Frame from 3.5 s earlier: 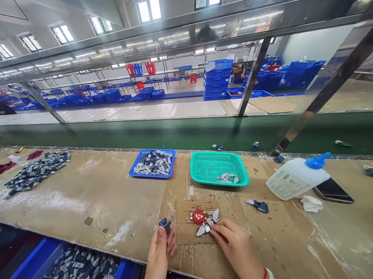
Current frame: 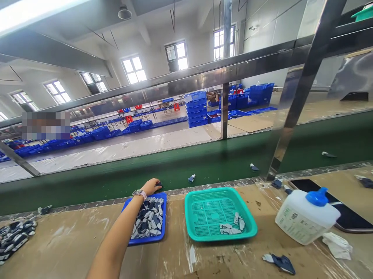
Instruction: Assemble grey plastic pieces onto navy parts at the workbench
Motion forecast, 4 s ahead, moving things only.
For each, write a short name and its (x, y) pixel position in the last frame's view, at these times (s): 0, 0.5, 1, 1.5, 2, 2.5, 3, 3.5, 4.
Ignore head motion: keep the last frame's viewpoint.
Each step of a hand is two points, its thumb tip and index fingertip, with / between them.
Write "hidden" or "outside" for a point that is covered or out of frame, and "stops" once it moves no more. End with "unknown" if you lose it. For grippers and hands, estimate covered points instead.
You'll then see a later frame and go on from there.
navy plastic part: (159, 184) (239, 247) outside outside outside outside outside outside outside
left hand: (163, 183)/(162, 182) (254, 269)/(237, 235) outside outside outside outside outside outside outside

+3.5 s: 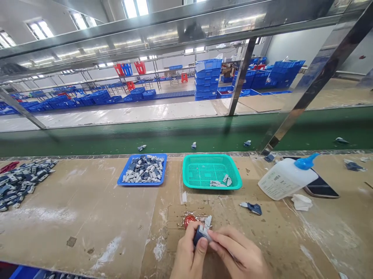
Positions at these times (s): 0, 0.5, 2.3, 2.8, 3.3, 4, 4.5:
navy plastic part: (199, 236) (225, 244) hidden hidden hidden hidden hidden
grey plastic piece: (206, 232) (228, 238) hidden hidden hidden hidden hidden
navy part with grey tip: hidden hidden (107, 151) (121, 142) (152, 142) (256, 179) (255, 168)
navy part with grey tip: hidden hidden (206, 146) (198, 143) (223, 135) (251, 197) (241, 183)
left hand: (206, 235)/(208, 234) (231, 242)/(231, 252) (119, 153)/(116, 152) (125, 143)/(124, 143) (152, 143)/(151, 144) (251, 182)/(262, 177) (241, 138)/(237, 135)
right hand: (215, 243)/(205, 235) (249, 261)/(228, 245) unknown

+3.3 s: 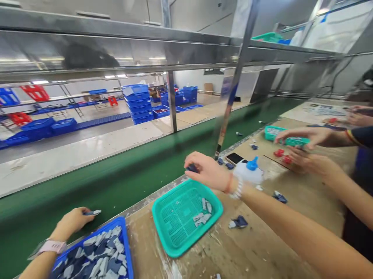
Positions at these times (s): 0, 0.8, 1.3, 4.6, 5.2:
navy part with grey tip: (91, 213) (233, 195) (226, 184) hidden hidden
navy part with grey tip: (193, 168) (246, 223) (225, 207) hidden hidden
left hand: (92, 215)/(90, 217) (236, 205)/(239, 193) (202, 159)/(197, 157) unknown
right hand: (188, 174)/(186, 172) (256, 238)/(259, 216) (225, 216)/(216, 193) unknown

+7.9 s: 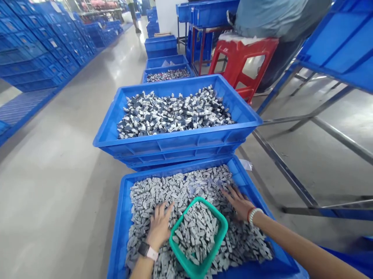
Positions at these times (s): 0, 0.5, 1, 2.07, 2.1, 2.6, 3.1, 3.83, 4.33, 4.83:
handful of grey plastic pieces: hidden hidden hidden hidden hidden hidden hidden hidden (219, 266) (233, 246)
left hand: (167, 228)/(174, 204) (176, 227)/(188, 200) (186, 217)/(186, 211) (172, 267)/(162, 250) (173, 267)/(162, 249) (175, 272)/(169, 265) (185, 245)/(182, 245) (182, 269)/(170, 250) (194, 268)/(188, 253) (181, 249)/(183, 251)
right hand: (236, 217)/(221, 190) (211, 213)/(201, 203) unknown

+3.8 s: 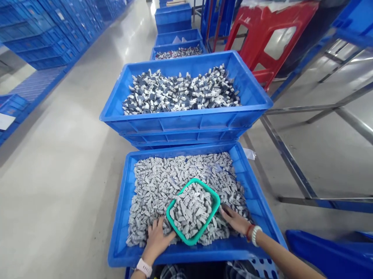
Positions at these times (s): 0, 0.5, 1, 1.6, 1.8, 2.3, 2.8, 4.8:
green plastic basket: (193, 211) (193, 211) (193, 211) (193, 206) (193, 207) (250, 143) hidden hidden
handful of grey plastic pieces: hidden (205, 231) (219, 218) hidden hidden hidden hidden hidden
left hand: (173, 230)/(165, 217) (183, 231)/(180, 220) (173, 215)/(175, 216) (168, 212)/(163, 210) (172, 212)/(174, 214) unknown
right hand: (217, 209)/(217, 205) (208, 210)/(205, 216) (217, 199)/(211, 209) (206, 187)/(204, 189) (203, 181)/(204, 181) unknown

